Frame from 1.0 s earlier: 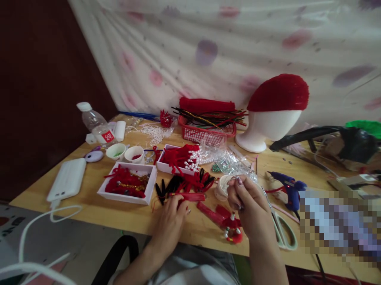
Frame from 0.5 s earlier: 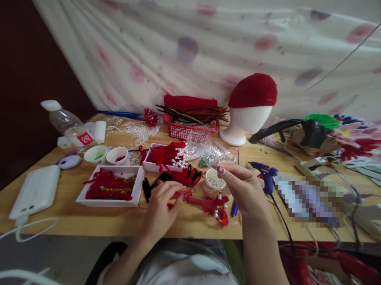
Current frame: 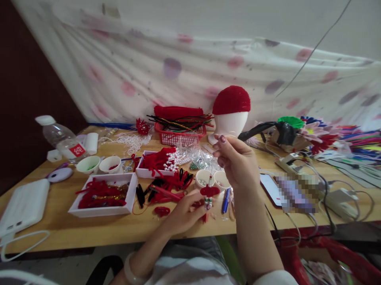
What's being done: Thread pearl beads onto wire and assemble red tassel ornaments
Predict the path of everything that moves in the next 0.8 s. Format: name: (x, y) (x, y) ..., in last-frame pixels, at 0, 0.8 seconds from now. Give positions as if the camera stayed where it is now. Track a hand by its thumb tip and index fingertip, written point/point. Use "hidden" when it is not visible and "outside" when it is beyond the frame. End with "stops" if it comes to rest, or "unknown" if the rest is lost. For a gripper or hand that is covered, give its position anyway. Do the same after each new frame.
red tassel ornament with pearls and wire: (208, 199) (192, 193)
left hand: (211, 206)/(214, 205) (195, 168)/(198, 167)
right hand: (217, 136)/(215, 139) (202, 137)/(199, 142)

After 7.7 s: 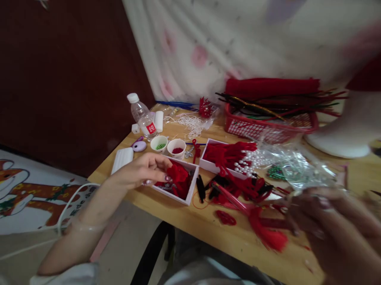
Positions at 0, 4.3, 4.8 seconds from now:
left hand: (171, 180)/(172, 170) (181, 180)/(185, 180) (178, 172)/(178, 172)

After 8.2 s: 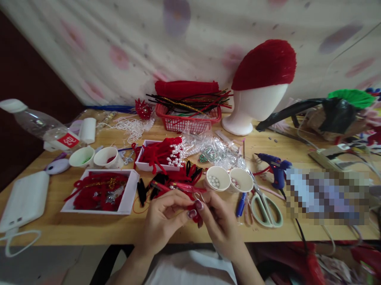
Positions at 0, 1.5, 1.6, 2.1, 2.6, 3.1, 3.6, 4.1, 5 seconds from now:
red tassel ornament with pearls and wire: (198, 217) (196, 211) (196, 211) (195, 208) (197, 209) (195, 212) (196, 211) (194, 214) (193, 230)
small red flower piece: (192, 211) (192, 209) (192, 208) (190, 205) (192, 206) (191, 213) (192, 212) (190, 211) (189, 222)
left hand: (195, 211)/(194, 207) (193, 205)/(188, 207) (194, 205)/(189, 207) (185, 205)/(182, 211) (190, 216)/(186, 221) (196, 210)/(190, 209) (191, 208)/(188, 208) (189, 216)/(182, 216) (185, 228)/(177, 232)
right hand: (197, 204)/(199, 217) (198, 205)/(203, 221) (198, 205)/(202, 221) (200, 197)/(201, 212) (203, 200)/(203, 213) (196, 205)/(199, 217) (194, 209)/(195, 210) (199, 213)/(195, 216) (205, 227)/(205, 236)

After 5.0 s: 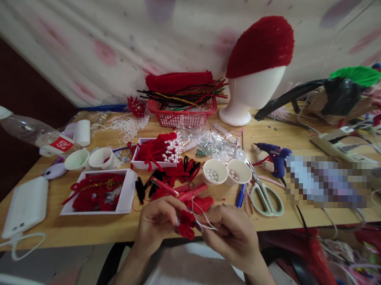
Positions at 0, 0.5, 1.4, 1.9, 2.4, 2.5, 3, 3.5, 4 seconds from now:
red tassel ornament with pearls and wire: (188, 225) (188, 222) (188, 214) (167, 208) (158, 210) (156, 209) (148, 205) (180, 206) (209, 218)
small red flower piece: (185, 218) (185, 216) (183, 209) (110, 195) hidden hidden hidden hidden hidden
left hand: (181, 223)/(174, 228) (179, 218)/(174, 223) (182, 215)/(175, 216) (105, 195)/(103, 190) (84, 199)/(91, 189) (67, 198)/(74, 191) (141, 199)/(144, 202) (170, 201)/(176, 200) (208, 214)/(203, 219)
right hand: (200, 221)/(200, 231) (201, 221)/(203, 232) (198, 215)/(203, 228) (167, 197)/(171, 199) (150, 188)/(159, 193) (148, 189)/(157, 194) (147, 196)/(152, 202) (201, 186)/(198, 197) (234, 190)/(228, 198)

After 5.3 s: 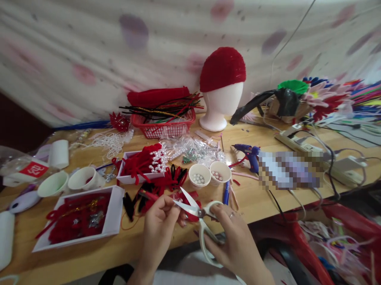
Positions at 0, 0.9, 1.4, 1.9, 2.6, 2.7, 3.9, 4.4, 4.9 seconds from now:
red tassel ornament with pearls and wire: (189, 209) (182, 213) (173, 214) (177, 210) (183, 206) (184, 206) (185, 214) (187, 208) (165, 214)
scissors with pale green handles: (204, 219) (200, 222) (188, 220) (212, 211) (260, 203) (257, 200) (250, 190) stops
left hand: (181, 202)/(178, 211) (176, 208)/(176, 215) (165, 210)/(162, 218) (162, 203)/(159, 211) (174, 203)/(169, 209) (176, 203)/(170, 209) (184, 212)/(182, 221) (177, 205)/(180, 205) (164, 212)/(169, 203)
right hand: (207, 226)/(206, 214) (204, 225)/(204, 226) (191, 224)/(193, 229) (209, 215)/(216, 216) (257, 203)/(263, 211) (254, 201)/(261, 210) (187, 211)/(188, 222) (196, 207)/(191, 216) (173, 206)/(169, 207)

